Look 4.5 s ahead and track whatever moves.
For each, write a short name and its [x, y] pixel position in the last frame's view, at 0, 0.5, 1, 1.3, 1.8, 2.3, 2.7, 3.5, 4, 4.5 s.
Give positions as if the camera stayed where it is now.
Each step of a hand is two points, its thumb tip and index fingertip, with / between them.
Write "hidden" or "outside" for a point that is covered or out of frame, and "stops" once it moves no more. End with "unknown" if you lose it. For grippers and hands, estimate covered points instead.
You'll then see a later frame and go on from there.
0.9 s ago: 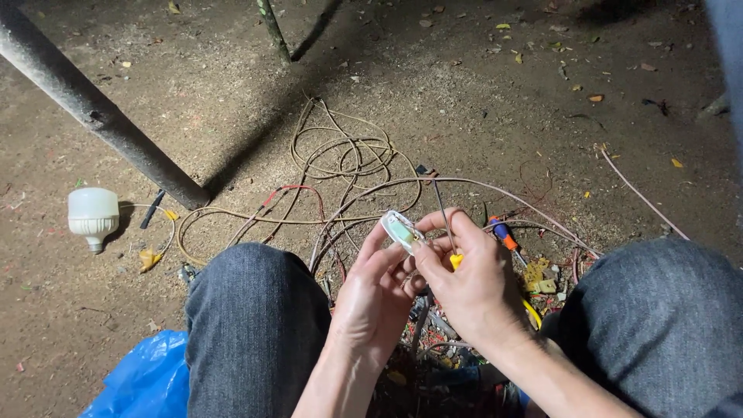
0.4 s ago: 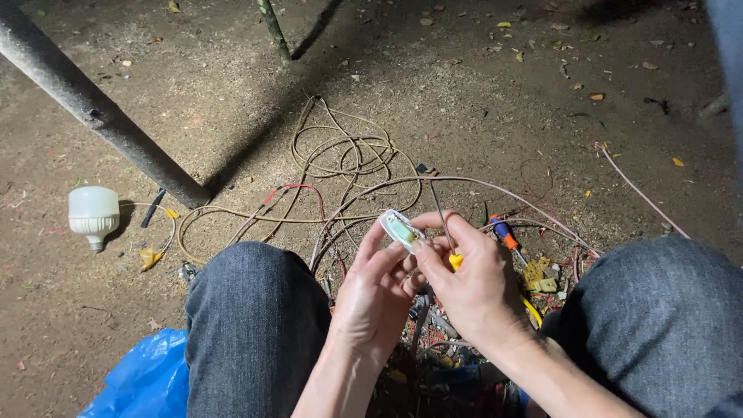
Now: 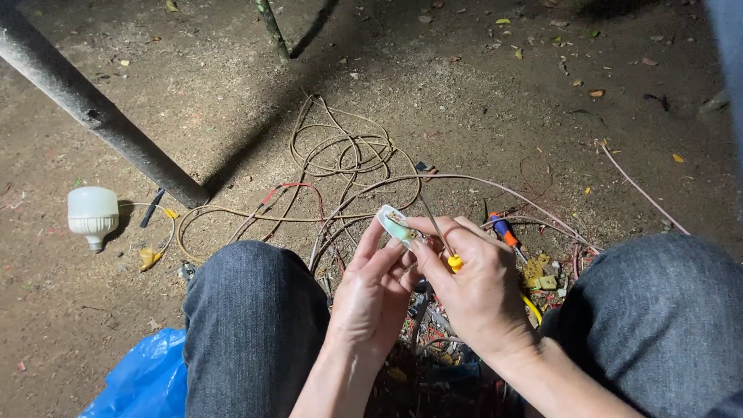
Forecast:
yellow-handled screwdriver: [452, 257] [452, 262] [454, 259] [457, 256] [458, 256] [467, 245] [468, 249] [462, 251] [471, 245] [476, 251]
right hand: [415, 251]/[407, 222] [420, 250]/[408, 221] [421, 250]/[408, 220] [428, 250]/[411, 217] [430, 247]/[412, 215] [427, 245]/[417, 220] [425, 248]/[417, 220] [420, 250]/[413, 217] [430, 243]/[420, 220] [434, 246]/[429, 225]

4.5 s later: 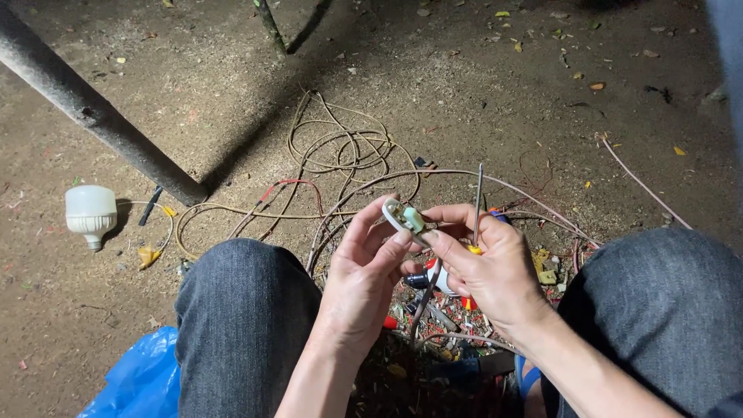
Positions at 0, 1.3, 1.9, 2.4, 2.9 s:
white inline switch with green rocker: [405, 218] [393, 218] [398, 227] [404, 241] [390, 257]
yellow-handled screwdriver: [475, 246] [448, 252] [463, 248] [455, 262] [439, 268]
left hand: [404, 238]/[397, 199] [390, 235]/[391, 195] [393, 235]/[397, 207] [400, 246]/[405, 239] [389, 261]/[395, 255]
right hand: [432, 242]/[427, 220] [417, 239]/[403, 214] [421, 245]/[424, 242] [419, 262]/[427, 266] [406, 274]/[412, 276]

